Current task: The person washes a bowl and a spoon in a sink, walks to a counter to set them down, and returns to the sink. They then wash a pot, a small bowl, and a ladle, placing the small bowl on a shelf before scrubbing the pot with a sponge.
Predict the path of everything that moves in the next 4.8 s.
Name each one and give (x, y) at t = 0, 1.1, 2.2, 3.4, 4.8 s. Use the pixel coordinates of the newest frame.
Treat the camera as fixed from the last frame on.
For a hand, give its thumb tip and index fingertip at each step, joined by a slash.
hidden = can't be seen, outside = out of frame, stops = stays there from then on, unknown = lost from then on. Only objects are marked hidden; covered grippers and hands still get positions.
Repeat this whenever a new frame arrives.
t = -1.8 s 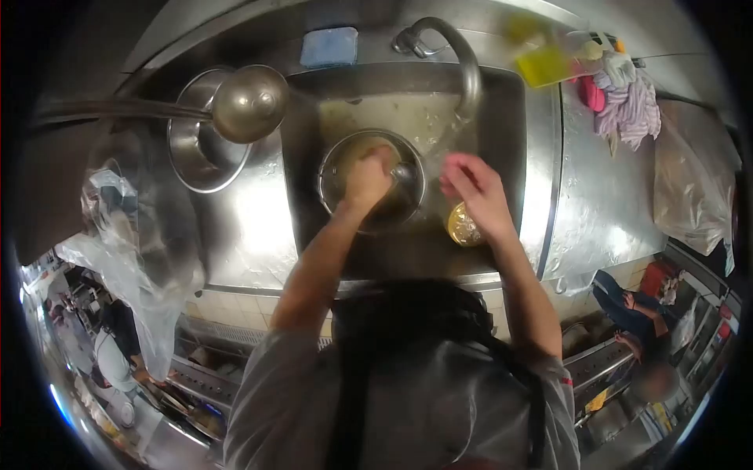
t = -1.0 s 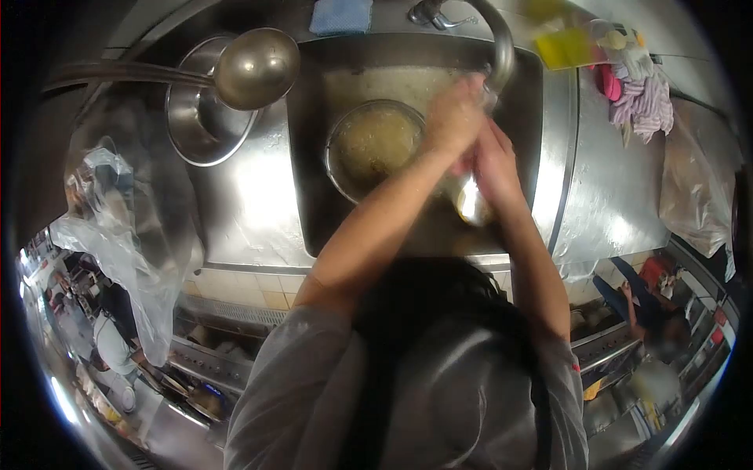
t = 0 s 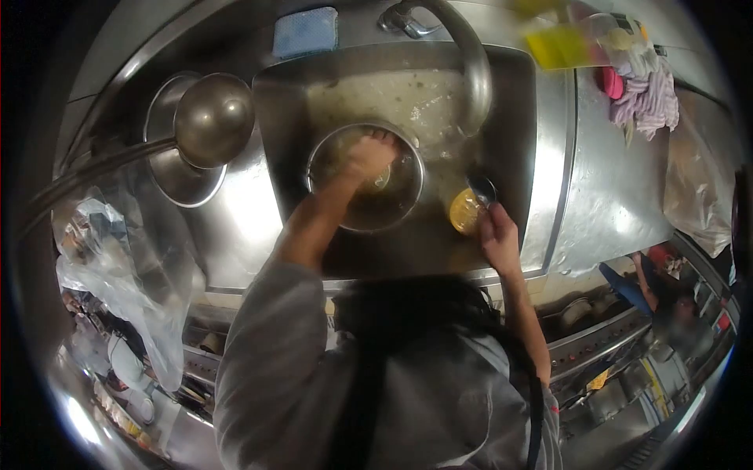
metal spoon: (484, 200) (417, 128) (504, 194) hidden (474, 231)
white bowl: hidden (375, 181) (467, 141) (465, 186) (456, 154)
left hand: (384, 152)/(389, 141) (337, 186)/(345, 156) (446, 122)/(449, 100) (452, 146)/(452, 136) (470, 115)/(463, 94)
right hand: (485, 213)/(480, 214) (422, 137)/(424, 121) (491, 190)/(497, 179) (504, 191)/(511, 159) (476, 171)/(472, 157)

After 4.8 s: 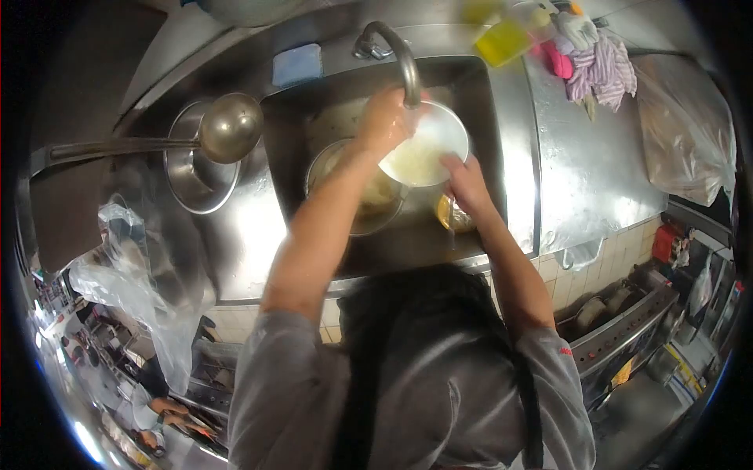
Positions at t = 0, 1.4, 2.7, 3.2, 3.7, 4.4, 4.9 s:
metal spoon: (453, 213) (396, 103) hidden hidden hidden (446, 129) (366, 148)
white bowl: (425, 146) (396, 151) (418, 141) (442, 154) (443, 155) (402, 155) (366, 156)
left hand: (428, 109)/(421, 95) (358, 144)/(364, 116) (380, 140)/(379, 135) (431, 120)/(428, 107) (421, 122)/(414, 122) (376, 149)/(368, 129) (327, 152)/(327, 146)
right hand: (445, 157)/(442, 149) (404, 116)/(406, 98) (437, 148)/(443, 145) (476, 158)/(481, 130) (472, 171)/(477, 145) (445, 138)/(448, 139) (368, 150)/(369, 148)

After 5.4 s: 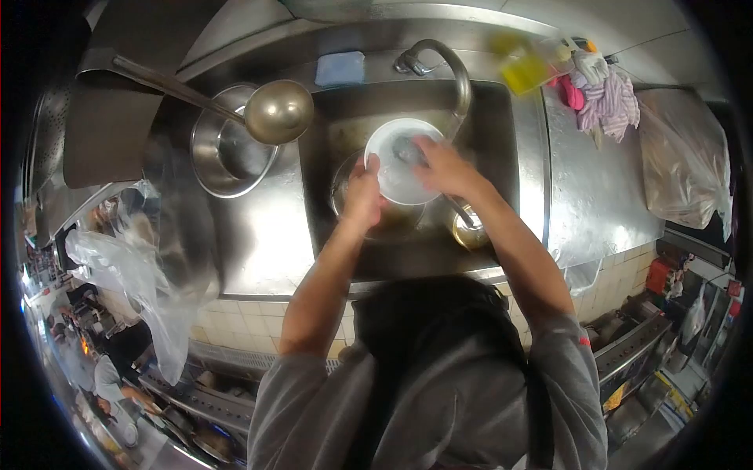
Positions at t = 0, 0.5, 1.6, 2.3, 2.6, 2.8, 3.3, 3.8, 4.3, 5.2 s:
metal spoon: (418, 161) (435, 192) hidden (447, 239) (439, 244) (446, 236) (445, 283) (377, 335) (260, 395) (194, 403)
white bowl: (405, 162) (424, 174) (481, 172) (531, 166) (526, 179) (516, 186) (445, 242) (369, 307) (248, 386) (185, 400)
left hand: (373, 157)/(378, 153) (395, 149)/(398, 148) (486, 187)/(487, 175) (451, 241)/(459, 231) (436, 253)/(446, 246) (438, 253)/(452, 244) (439, 299)/(440, 284) (363, 355)/(345, 331) (263, 406)/(250, 390) (198, 412)/(198, 405)
right hand: (420, 162)/(417, 142) (447, 181)/(447, 184) (497, 205)/(496, 187) (557, 200)/(576, 174) (545, 216)/(563, 192) (528, 226)/(530, 205) (475, 263)/(461, 250) (401, 324)/(389, 304) (267, 389)/(260, 373) (187, 357)/(189, 351)

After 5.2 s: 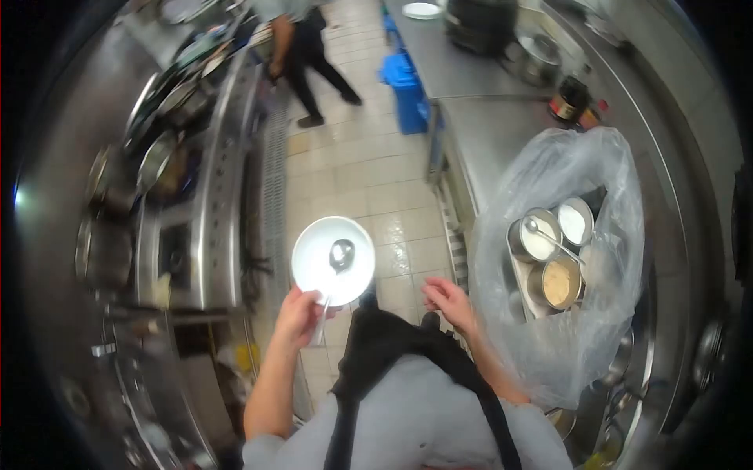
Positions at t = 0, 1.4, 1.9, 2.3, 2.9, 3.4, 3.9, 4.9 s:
metal spoon: (332, 282) (405, 56) (425, 44) hidden hidden hidden hidden hidden
white bowl: (333, 261) (414, 46) (437, 39) (440, 48) (440, 48) (440, 48) (440, 48) hidden
left hand: (319, 293)/(323, 282) (396, 55)/(398, 58) (425, 32)/(421, 46) (466, 25)/(480, 22) (448, 326)/(460, 342) (498, 459)/outside (522, 465)/(531, 465) (540, 415)/(542, 409)
right hand: (430, 291)/(427, 282) (473, 146)/(472, 147) (441, 175)/(443, 178) (410, 224)/(411, 225) (342, 364)/(344, 361) (359, 435)/(361, 433) outside outside

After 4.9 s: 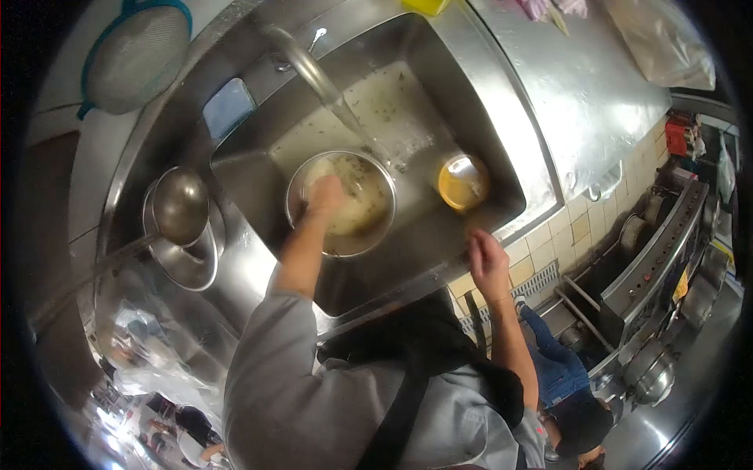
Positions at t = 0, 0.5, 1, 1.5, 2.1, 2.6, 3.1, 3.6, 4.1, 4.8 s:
round metal mesh strainer: hidden hidden hidden hidden (352, 196) (352, 207) (334, 203) (332, 204) (391, 132) (377, 91)
left hand: (339, 196)/(336, 184) (334, 199)/(333, 193) (342, 208)/(341, 203) (341, 208)/(339, 199) (335, 196)/(329, 169) (329, 199)/(327, 189) (319, 220)/(319, 220) (307, 203)/(305, 201) (360, 112)/(367, 86) (376, 86)/(371, 63)
right hand: (474, 243)/(474, 233) (471, 220)/(471, 213) (461, 215)/(461, 209) (460, 217)/(461, 211) (460, 215)/(461, 210) (458, 215)/(459, 210) (458, 217)/(459, 212) (449, 225)/(448, 217) (425, 151)/(414, 146) (386, 111)/(371, 106)

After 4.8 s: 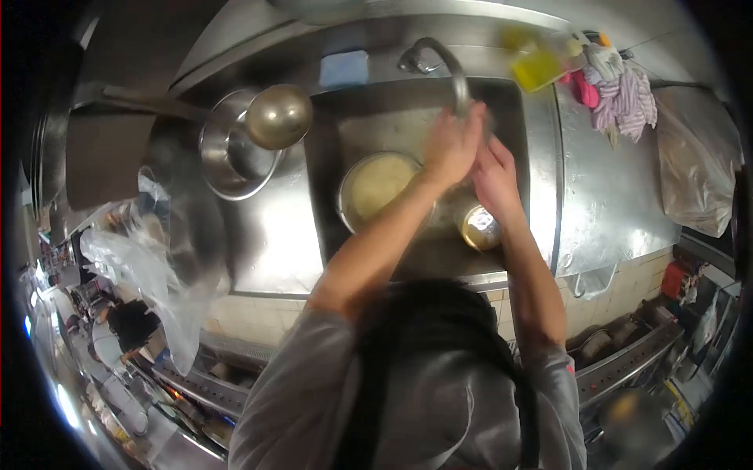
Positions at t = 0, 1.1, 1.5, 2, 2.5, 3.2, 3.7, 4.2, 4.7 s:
round metal mesh strainer: (476, 127) (443, 145) (433, 172) (453, 153) (463, 155) (374, 174) (373, 150) (411, 147) (405, 153)
blue sponge: (344, 69) (344, 69) (344, 69) (344, 69) (344, 69) (344, 69) (383, 84) (401, 181) (395, 123)
left hand: (479, 124)/(480, 106) (436, 116)/(443, 109) (453, 136)/(464, 134) (464, 150)/(477, 136) (424, 146)/(409, 118) (339, 174)/(339, 169) (336, 149)/(336, 144) (378, 139)/(374, 129) (375, 150)/(379, 128)
right hand: (476, 143)/(467, 134) (452, 165)/(457, 141) (456, 142)/(457, 120) (468, 180)/(463, 169) (482, 182)/(477, 169) (365, 95)/(356, 71) (385, 95)/(384, 75) (389, 175)/(383, 152) (412, 132)/(413, 116)

